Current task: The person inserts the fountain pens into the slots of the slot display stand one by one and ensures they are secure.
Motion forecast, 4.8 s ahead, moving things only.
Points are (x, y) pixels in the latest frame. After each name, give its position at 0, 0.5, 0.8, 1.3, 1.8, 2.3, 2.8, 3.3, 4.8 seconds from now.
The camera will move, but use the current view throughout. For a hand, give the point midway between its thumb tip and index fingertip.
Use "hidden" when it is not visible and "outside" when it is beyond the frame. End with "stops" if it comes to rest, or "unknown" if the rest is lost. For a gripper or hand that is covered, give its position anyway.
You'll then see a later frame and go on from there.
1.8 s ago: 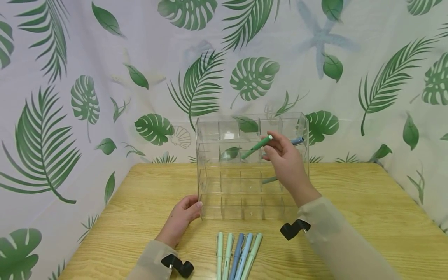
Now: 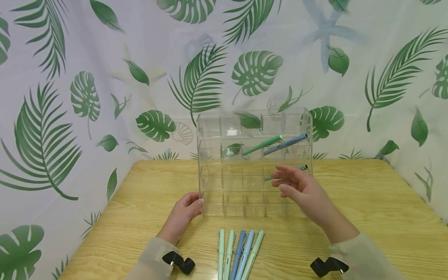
pale mint green fountain pen: (254, 254) (254, 254) (254, 254) (254, 254) (254, 254) (256, 257) (257, 259) (258, 259) (262, 250)
right hand: (279, 173) (270, 202) (267, 209) (266, 218) (265, 225) (266, 230) (267, 234) (267, 237) (274, 225)

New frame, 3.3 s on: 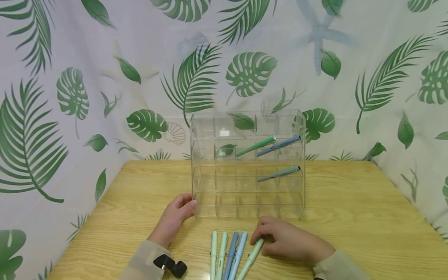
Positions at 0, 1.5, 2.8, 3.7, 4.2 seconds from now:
pale mint green fountain pen: (251, 261) (255, 251) (257, 211) (249, 173) (245, 149)
right hand: (260, 238) (267, 226) (266, 189) (262, 159) (261, 139)

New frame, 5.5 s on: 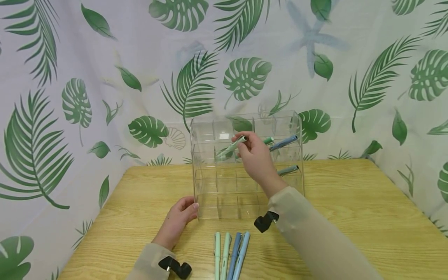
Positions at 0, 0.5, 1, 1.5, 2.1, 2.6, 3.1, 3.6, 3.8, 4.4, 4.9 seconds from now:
right hand: (242, 139) (243, 137) (249, 140) (253, 145) (260, 172) (256, 194) (252, 213) (249, 221) (248, 224) (249, 228) (251, 235)

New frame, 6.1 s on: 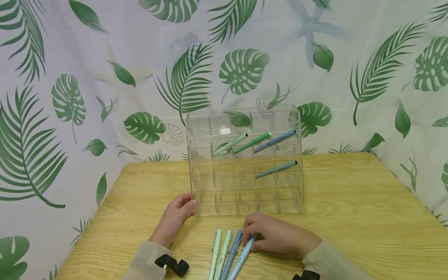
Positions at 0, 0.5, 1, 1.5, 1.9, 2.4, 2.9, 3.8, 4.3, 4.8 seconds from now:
light blue fountain pen: (242, 259) (243, 253) (247, 247) (249, 237) (251, 233) (249, 227) (241, 214) (226, 177) (218, 154) (216, 136)
right hand: (250, 237) (255, 232) (255, 225) (254, 216) (254, 214) (252, 207) (247, 194) (235, 162) (229, 143) (227, 130)

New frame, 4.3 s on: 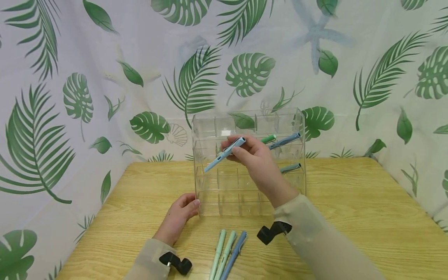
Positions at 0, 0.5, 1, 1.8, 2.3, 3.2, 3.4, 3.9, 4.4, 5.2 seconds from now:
light blue fountain pen: (225, 154) (223, 136) (220, 143) (213, 145) stops
right hand: (235, 144) (233, 131) (228, 137) (223, 136) (222, 136) (234, 139) (236, 143) (243, 162) (251, 183) (253, 210)

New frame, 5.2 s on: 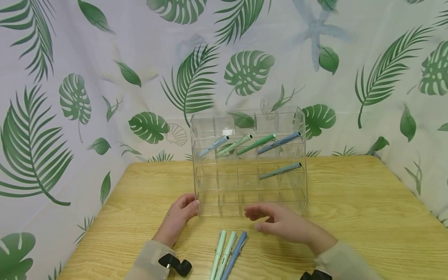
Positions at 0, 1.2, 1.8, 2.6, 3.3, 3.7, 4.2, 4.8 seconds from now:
dark blue fountain pen: (235, 255) (235, 257) (236, 257) (237, 257) (237, 255) (241, 254) (245, 247) (250, 228)
right hand: (253, 210) (246, 233) (247, 235) (250, 234) (252, 231) (254, 232) (254, 224) (255, 209)

